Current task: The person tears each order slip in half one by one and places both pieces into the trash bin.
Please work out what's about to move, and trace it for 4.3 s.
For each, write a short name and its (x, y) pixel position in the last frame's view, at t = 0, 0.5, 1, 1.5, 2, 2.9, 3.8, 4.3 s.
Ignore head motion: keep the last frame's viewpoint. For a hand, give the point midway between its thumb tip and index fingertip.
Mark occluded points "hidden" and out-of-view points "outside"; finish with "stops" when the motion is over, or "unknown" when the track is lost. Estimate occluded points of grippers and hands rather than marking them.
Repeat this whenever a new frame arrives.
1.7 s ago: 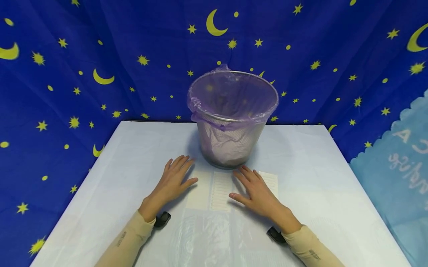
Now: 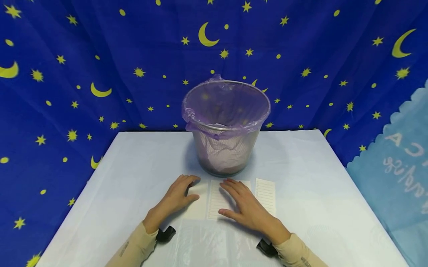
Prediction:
white paper order slip: (197, 200) (197, 198) (207, 209) (208, 209) (214, 210) (215, 212) (218, 213) (221, 205)
left hand: (197, 189) (196, 184) (208, 194) (208, 195) (212, 198) (213, 206) (218, 205) (222, 198)

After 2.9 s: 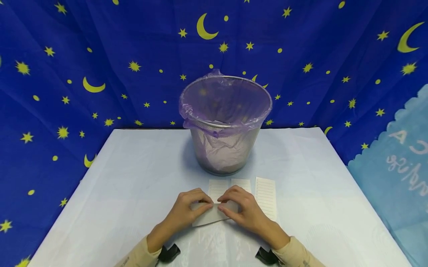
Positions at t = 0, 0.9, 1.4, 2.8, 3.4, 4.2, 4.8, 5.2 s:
white paper order slip: (214, 213) (217, 214) (220, 206) (227, 178) (228, 169) (228, 160) (231, 147) (229, 143)
left hand: (212, 207) (217, 205) (221, 198) (227, 172) (227, 161) (226, 151) (230, 138) (228, 131)
right hand: (217, 205) (217, 205) (221, 197) (228, 172) (229, 162) (230, 152) (235, 136) (233, 131)

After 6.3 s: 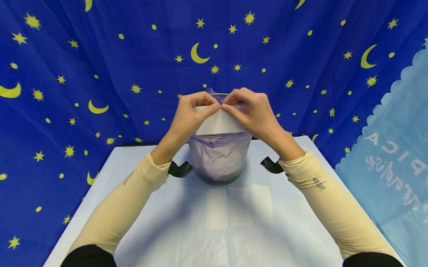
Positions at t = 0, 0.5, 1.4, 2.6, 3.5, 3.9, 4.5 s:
white paper order slip: (221, 122) (221, 117) (222, 116) (245, 101) hidden hidden hidden
left hand: (218, 106) (219, 101) (219, 102) (213, 98) (198, 98) (177, 100) (165, 117)
right hand: (222, 106) (223, 100) (225, 101) (244, 75) (270, 89) (279, 102) (278, 123)

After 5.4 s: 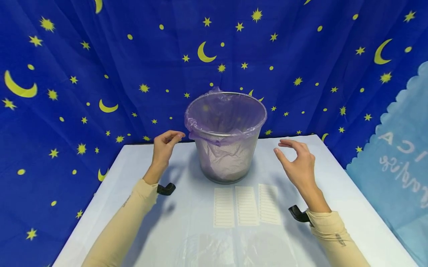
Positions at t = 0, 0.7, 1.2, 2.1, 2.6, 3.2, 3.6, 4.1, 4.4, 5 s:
left hand: (181, 134) (185, 144) (192, 155) (198, 167) (202, 174) (208, 183) (215, 191) (216, 195) stops
right hand: (277, 146) (268, 161) (263, 167) (259, 174) (257, 176) (258, 176) (256, 177) (246, 185) (239, 192) (238, 197)

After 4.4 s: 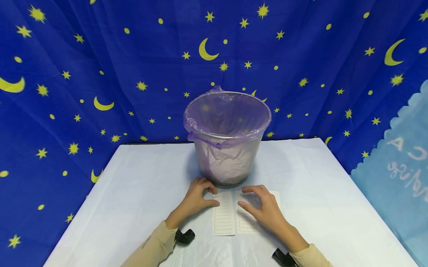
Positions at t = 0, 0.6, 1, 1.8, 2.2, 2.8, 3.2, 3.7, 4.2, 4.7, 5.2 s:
white paper order slip: (224, 214) (224, 214) (225, 214) (228, 204) (236, 201) (230, 211) (235, 212) (236, 210) (237, 200) (239, 194) (238, 179)
left hand: (216, 200) (217, 199) (216, 201) (212, 191) (219, 193) (226, 196) (230, 202) (234, 199) (235, 188) (236, 182) (235, 167)
right hand: (240, 197) (239, 202) (239, 202) (237, 200) (241, 200) (235, 208) (236, 205) (236, 201) (237, 190) (238, 184) (237, 169)

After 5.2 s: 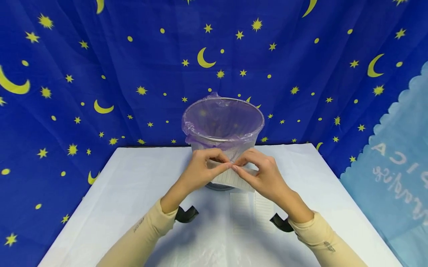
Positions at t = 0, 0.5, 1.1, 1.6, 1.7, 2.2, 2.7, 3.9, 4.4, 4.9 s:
white paper order slip: (233, 178) (232, 167) (234, 155) (233, 141) (233, 138) (234, 127) (231, 118) (221, 120) (254, 110) (254, 109)
left hand: (230, 167) (229, 155) (229, 140) (228, 126) (228, 124) (230, 113) (229, 104) (225, 108) (218, 101) (214, 97)
right hand: (232, 169) (231, 158) (232, 143) (232, 129) (232, 126) (235, 114) (235, 105) (238, 112) (254, 89) (255, 88)

